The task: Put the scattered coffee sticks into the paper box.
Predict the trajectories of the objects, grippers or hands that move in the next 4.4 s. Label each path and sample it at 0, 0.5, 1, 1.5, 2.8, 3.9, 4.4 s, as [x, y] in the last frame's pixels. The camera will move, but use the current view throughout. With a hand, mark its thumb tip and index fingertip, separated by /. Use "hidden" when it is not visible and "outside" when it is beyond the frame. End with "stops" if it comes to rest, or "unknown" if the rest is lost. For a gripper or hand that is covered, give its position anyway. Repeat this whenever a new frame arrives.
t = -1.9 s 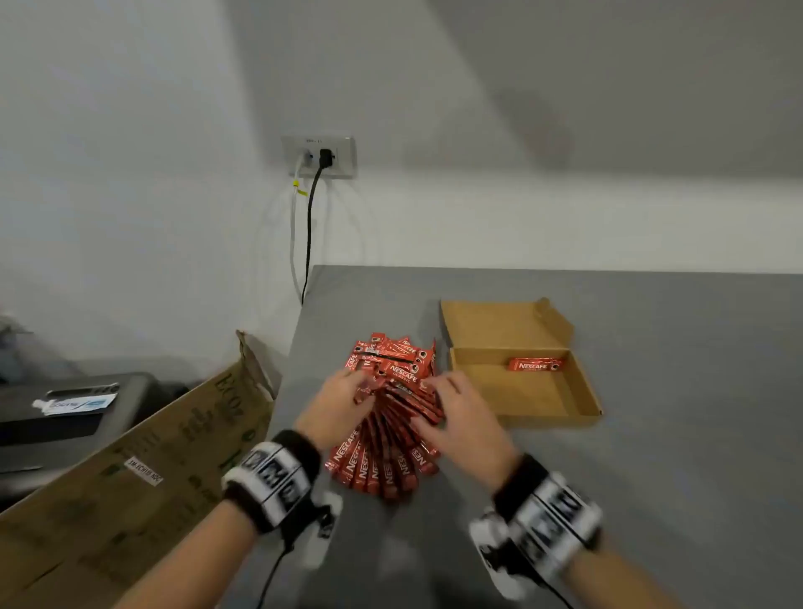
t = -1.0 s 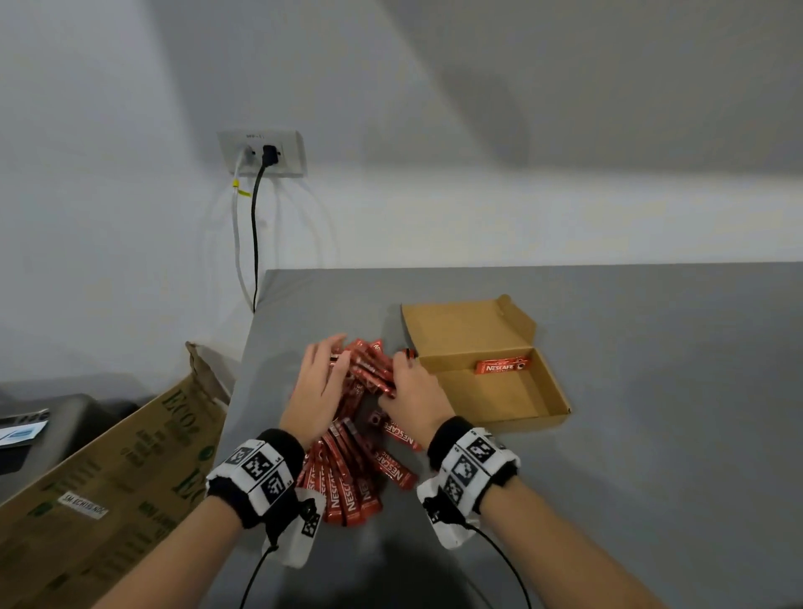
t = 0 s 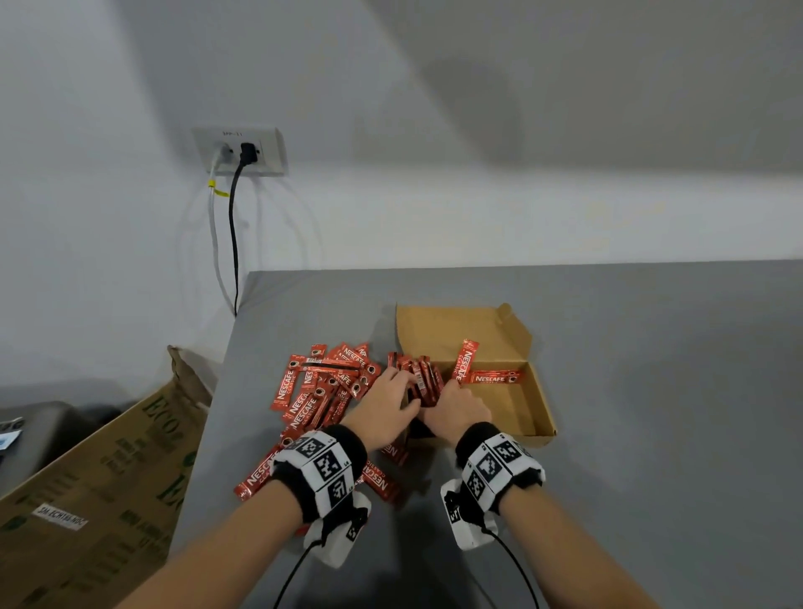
bunch of red coffee sticks: [427, 380] [448, 399] [445, 398] [453, 407] [461, 405] [446, 415] [444, 413]
left hand: [420, 394]/[420, 371] [426, 393]/[425, 355] [430, 404]/[433, 375] [430, 417]/[441, 377] [451, 378]/[451, 363] [412, 379]/[420, 356] [405, 370]/[416, 355]
right hand: [419, 401]/[450, 389] [473, 375]/[481, 388] [472, 394]/[468, 401] [475, 424]/[474, 415] [477, 385]/[478, 379] [462, 428]/[477, 413] [427, 404]/[448, 412]

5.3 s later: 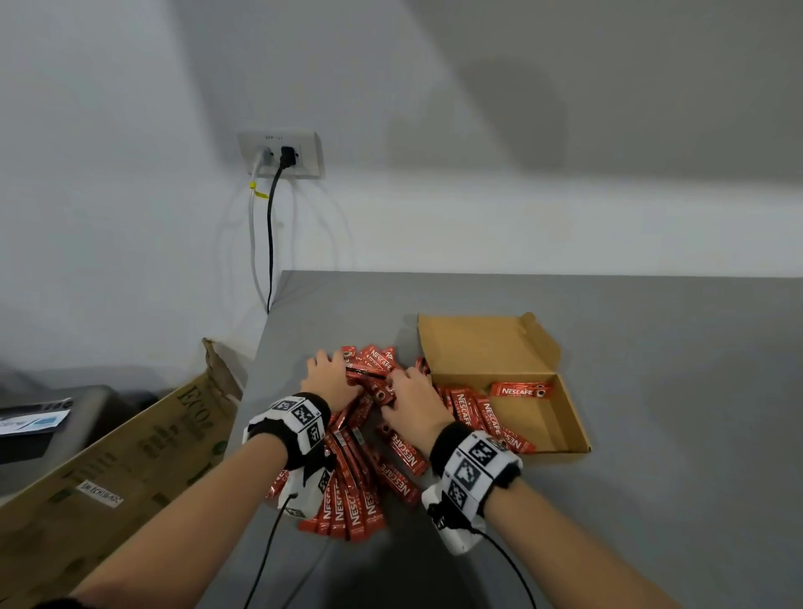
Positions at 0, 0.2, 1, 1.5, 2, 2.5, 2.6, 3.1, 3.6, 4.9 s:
bunch of red coffee sticks: [373, 369] [364, 371] [389, 348] [458, 394] [460, 405] [475, 410] [475, 410] [475, 410] [475, 410] hidden
bunch of red coffee sticks: hidden hidden [346, 368] [350, 366] [350, 366] [348, 354] [345, 346] [349, 334] [356, 346] [421, 359]
left hand: [360, 384]/[340, 356] [357, 381]/[330, 356] [344, 391]/[330, 375] [350, 389]/[337, 372] [353, 391]/[339, 375] [342, 368]/[337, 368] [342, 364]/[336, 363] [352, 346]/[343, 331] [355, 357]/[343, 347] [414, 372]/[410, 362]
right hand: [383, 402]/[387, 379] [362, 395]/[383, 344] [390, 366]/[400, 358] [456, 407]/[470, 397] [449, 399]/[475, 383] [405, 381]/[402, 374] [401, 382]/[399, 380] [401, 391]/[408, 368] [386, 392]/[398, 379] [453, 382]/[465, 377]

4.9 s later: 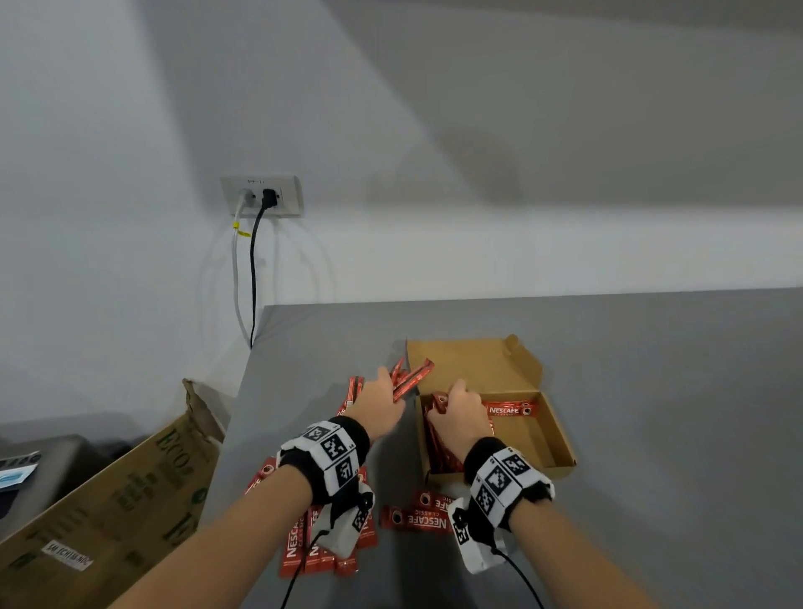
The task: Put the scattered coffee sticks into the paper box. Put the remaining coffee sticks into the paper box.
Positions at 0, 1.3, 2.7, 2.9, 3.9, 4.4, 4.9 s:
bunch of red coffee sticks: [404, 382] [431, 385] hidden hidden hidden hidden hidden
bunch of red coffee sticks: hidden [353, 408] [359, 373] [349, 373] [355, 514] [352, 459] [338, 412]
bunch of red coffee sticks: hidden hidden [415, 340] [408, 329] [400, 504] [421, 414] [386, 421]
left hand: [398, 395]/[393, 386] [444, 414]/[447, 390] [348, 387]/[347, 384] [340, 382]/[334, 380] [377, 503]/[309, 446] [350, 481]/[332, 460] [345, 433]/[330, 423]
right hand: [435, 403]/[447, 397] [449, 410]/[447, 397] [425, 339]/[427, 346] [411, 329]/[416, 330] [424, 502]/[412, 489] [414, 418]/[429, 419] [387, 424]/[396, 421]

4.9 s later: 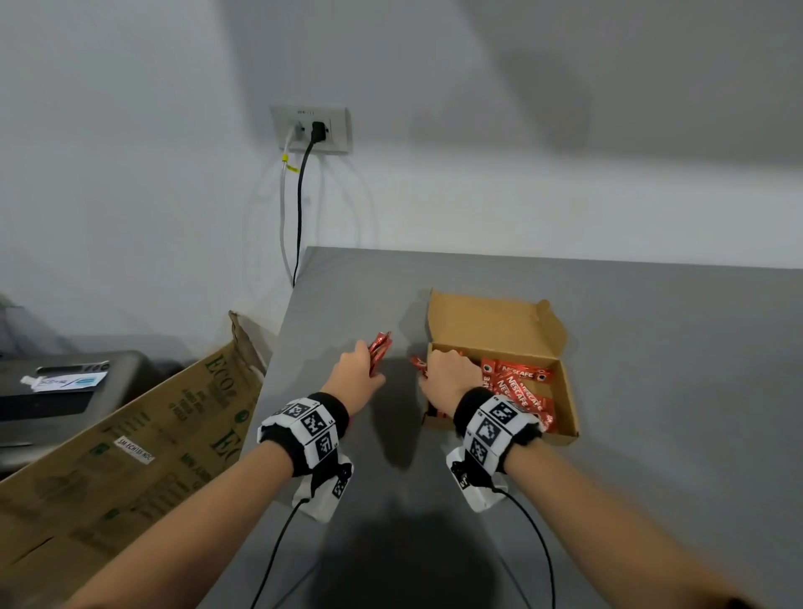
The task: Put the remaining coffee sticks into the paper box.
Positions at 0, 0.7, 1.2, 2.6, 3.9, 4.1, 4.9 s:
brown paper box: [498, 367] [467, 358] [449, 352] stops
bunch of red coffee sticks: [376, 353] [404, 336] [398, 317] [404, 318] [400, 363] stops
bunch of red coffee sticks: [422, 367] [508, 355] [422, 338] [434, 363] [432, 351] stops
left hand: [381, 373]/[367, 363] [407, 358]/[401, 343] [406, 330]/[393, 321] [412, 326]/[402, 321] [379, 303]/[378, 311] [353, 368]/[337, 363] [360, 354]/[351, 351]
right hand: [422, 369]/[431, 368] [511, 362]/[517, 367] [421, 344]/[425, 338] [423, 355]/[427, 349] [421, 380]/[425, 372] stops

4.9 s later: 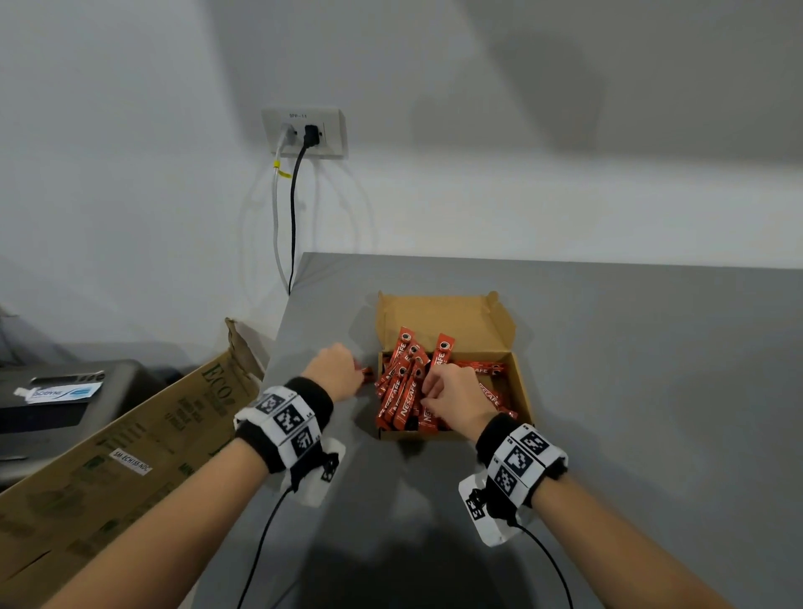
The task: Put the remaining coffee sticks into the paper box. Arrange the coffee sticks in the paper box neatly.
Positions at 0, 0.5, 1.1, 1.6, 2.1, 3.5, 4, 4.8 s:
bunch of red coffee sticks: [400, 379] [400, 379] [429, 381] [432, 390] [418, 390] hidden hidden hidden
bunch of red coffee sticks: [438, 364] [439, 364] [463, 388] [470, 390] [480, 395] hidden hidden hidden
left hand: [357, 368]/[348, 364] [360, 381]/[344, 366] [432, 350]/[414, 326] [428, 354]/[417, 329] [413, 329]/[402, 341] [440, 392]/[424, 340] [432, 363]/[419, 332] [443, 362]/[429, 324]
right hand: [423, 397]/[424, 390] [429, 389]/[429, 387] [467, 407]/[474, 390] [482, 399]/[476, 393] [498, 378]/[493, 381] [457, 409]/[482, 388] [464, 406]/[468, 402] [414, 406]/[429, 372]

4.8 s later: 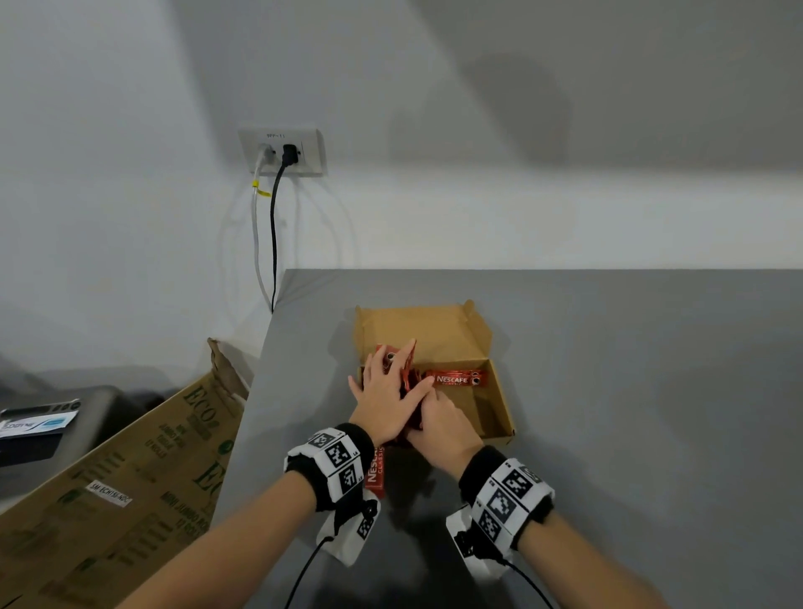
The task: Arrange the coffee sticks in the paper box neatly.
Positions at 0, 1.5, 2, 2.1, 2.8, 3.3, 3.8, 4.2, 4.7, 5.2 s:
red Nescafe coffee stick: hidden [451, 376] [458, 385] [467, 379] [465, 365] [464, 374] [460, 375] [468, 376] [458, 395] [457, 385]
left hand: [429, 375]/[413, 337] [406, 394]/[413, 336] [411, 402]/[432, 391] [414, 402]/[431, 393] [438, 416]/[431, 397] stops
right hand: [402, 421]/[415, 385] [439, 408]/[444, 388] [446, 408]/[440, 391] [452, 399]/[453, 387] [465, 360]/[453, 388] [454, 388]/[469, 392] [463, 387]/[457, 383] [469, 375]/[474, 348] [467, 387]/[471, 381] [466, 383]/[468, 383]

